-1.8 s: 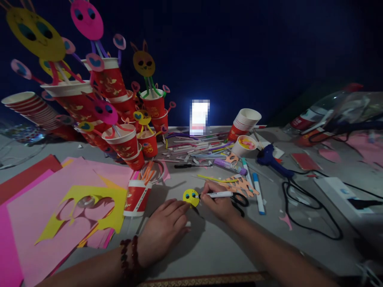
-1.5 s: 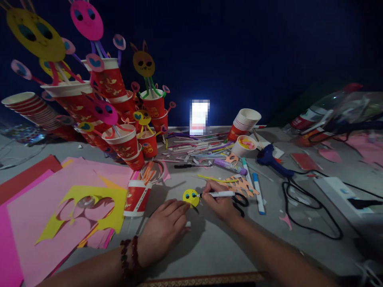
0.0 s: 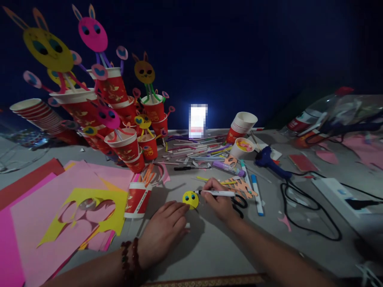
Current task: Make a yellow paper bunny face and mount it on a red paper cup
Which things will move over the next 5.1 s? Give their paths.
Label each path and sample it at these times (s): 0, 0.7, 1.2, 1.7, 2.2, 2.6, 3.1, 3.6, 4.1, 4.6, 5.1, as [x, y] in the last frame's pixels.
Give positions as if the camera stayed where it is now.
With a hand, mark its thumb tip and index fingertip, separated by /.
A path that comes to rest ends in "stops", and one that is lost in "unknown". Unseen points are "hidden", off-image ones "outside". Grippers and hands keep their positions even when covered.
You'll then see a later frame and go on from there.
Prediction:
white marker pen: [219, 193] [229, 215] [227, 218] [228, 205] [225, 220] [222, 248] [230, 270] [231, 270] [218, 239] [212, 237] [211, 238]
white marker cap: [187, 226] [184, 222] [183, 222] [184, 224] [184, 223] [185, 241] [187, 254] [189, 257] [187, 240] hidden hidden
left hand: [188, 226]/[187, 224] [188, 226]/[189, 219] [188, 227]/[188, 222] [187, 227]/[188, 224] [188, 228]/[188, 223] [188, 253]/[186, 244] [191, 270]/[190, 258] [193, 273]/[194, 260] [191, 250]/[186, 244] [193, 263]/[185, 245] [189, 259]/[183, 245]
right hand: [204, 190]/[206, 194] [210, 213]/[213, 218] [208, 214]/[210, 217] [211, 201]/[211, 202] [206, 220]/[208, 223] [198, 245]/[200, 253] [199, 263]/[211, 267] [195, 266]/[209, 264] [203, 239]/[203, 239] [199, 228]/[197, 239] [199, 224]/[197, 238]

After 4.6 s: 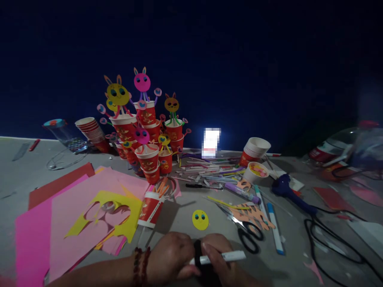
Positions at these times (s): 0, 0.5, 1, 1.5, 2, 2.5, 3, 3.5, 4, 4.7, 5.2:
white marker pen: [220, 257] [219, 259] [225, 271] [249, 220] [202, 203] [188, 199] stops
yellow paper bunny face: [200, 219] [200, 219] [200, 219] [200, 219] [196, 220] [181, 207] stops
peach paper with cut-out holes: [250, 214] [250, 214] [250, 214] [250, 214] [250, 214] [250, 214] [248, 214] [304, 213] [233, 256] [219, 256] [216, 253]
purple glue stick: [242, 192] [242, 192] [242, 192] [242, 192] [242, 192] [242, 192] [242, 192] [242, 192] [242, 192] [240, 191] [288, 204]
left hand: [200, 282]/[192, 266] [196, 275]/[190, 265] [197, 275]/[190, 268] [199, 260]/[207, 246] [198, 260]/[198, 249] [184, 232]/[184, 232] [194, 243]/[199, 232] [194, 244]/[202, 236] [214, 269]/[214, 236] [201, 249]/[211, 241] [204, 241]/[208, 236]
right hand: [207, 246]/[205, 262] [208, 243]/[205, 261] [209, 253]/[205, 269] [229, 204]/[226, 208] [204, 201]/[189, 195] [266, 206]/[258, 200] [264, 216]/[267, 218] [323, 220]/[323, 225] [255, 268]/[261, 269] [255, 196]/[251, 190] [306, 218]/[300, 211]

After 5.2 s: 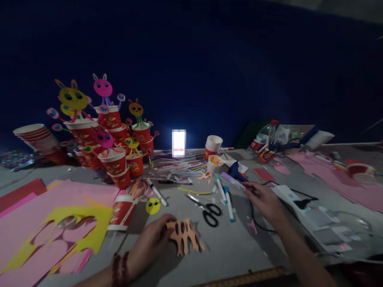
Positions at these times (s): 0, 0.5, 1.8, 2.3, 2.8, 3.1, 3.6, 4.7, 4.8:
peach paper with cut-out holes: [184, 235] [180, 233] [187, 224] [189, 217] [185, 222] [182, 227] [183, 227] [185, 224] [185, 224]
purple glue stick: [235, 182] hidden [238, 191] stops
left hand: [173, 227]/[177, 222] [168, 223]/[173, 217] [176, 234]/[178, 237] [169, 229]/[165, 240] [171, 218]/[170, 216] [172, 220]/[171, 221] [171, 220]/[171, 222] [170, 218]/[170, 221] [169, 217]/[169, 218]

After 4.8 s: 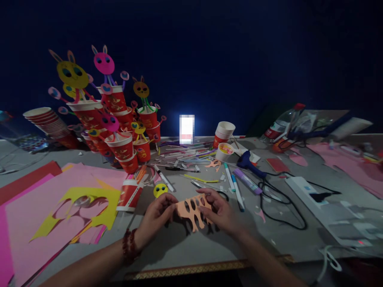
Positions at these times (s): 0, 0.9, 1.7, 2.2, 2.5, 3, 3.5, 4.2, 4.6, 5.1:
peach paper with cut-out holes: [194, 211] [188, 209] [190, 206] [191, 211] [189, 209] [183, 206] [182, 204] [174, 198] [174, 198] [182, 197]
black-handled scissors: [212, 192] [212, 192] [212, 192] [212, 192] [212, 192] [212, 196] [219, 195] [203, 234] [199, 228] [204, 224]
left hand: [176, 203]/[176, 204] [191, 221]/[192, 221] [193, 212]/[192, 216] [185, 204]/[182, 203] [191, 213]/[190, 214] [192, 209]/[186, 230] [190, 207]/[189, 227] [183, 200]/[185, 210] [186, 200]/[189, 208] [193, 199]/[195, 209]
right hand: [199, 206]/[197, 192] [196, 208]/[196, 191] [204, 209]/[203, 197] [204, 212]/[203, 200] [203, 210]/[202, 198] [218, 201]/[215, 195] [225, 203]/[224, 202] [206, 248]/[210, 255] [202, 244]/[198, 244] [206, 240]/[204, 239]

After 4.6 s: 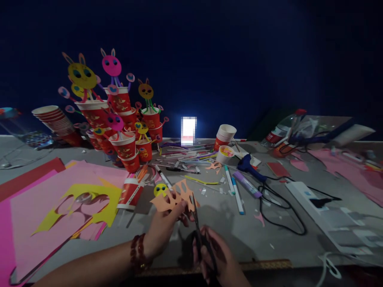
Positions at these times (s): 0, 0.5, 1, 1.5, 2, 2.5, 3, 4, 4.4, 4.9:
peach paper with cut-out holes: [174, 198] [182, 197] [181, 196] [186, 195] [194, 198] [194, 197] [194, 196] [195, 199] [195, 199] [195, 196]
black-handled scissors: [198, 229] [203, 224] [203, 222] [207, 225] [215, 228] [213, 226] [213, 225] [215, 226] [217, 227] [219, 228]
left hand: [186, 200]/[189, 208] [193, 199]/[195, 209] [192, 197]/[195, 210] [196, 198]/[200, 211] [208, 202]/[207, 219] [209, 201]/[208, 222] [209, 201]/[206, 219] [211, 203]/[207, 214] [210, 202]/[207, 212] [203, 199]/[202, 212]
right hand: [201, 244]/[196, 244] [205, 240]/[203, 239] [204, 237]/[203, 240] [210, 238]/[209, 243] [215, 242]/[218, 246] [214, 241]/[215, 244] [213, 239]/[215, 244] [216, 241]/[222, 249] [218, 240]/[227, 248] [217, 241]/[228, 248]

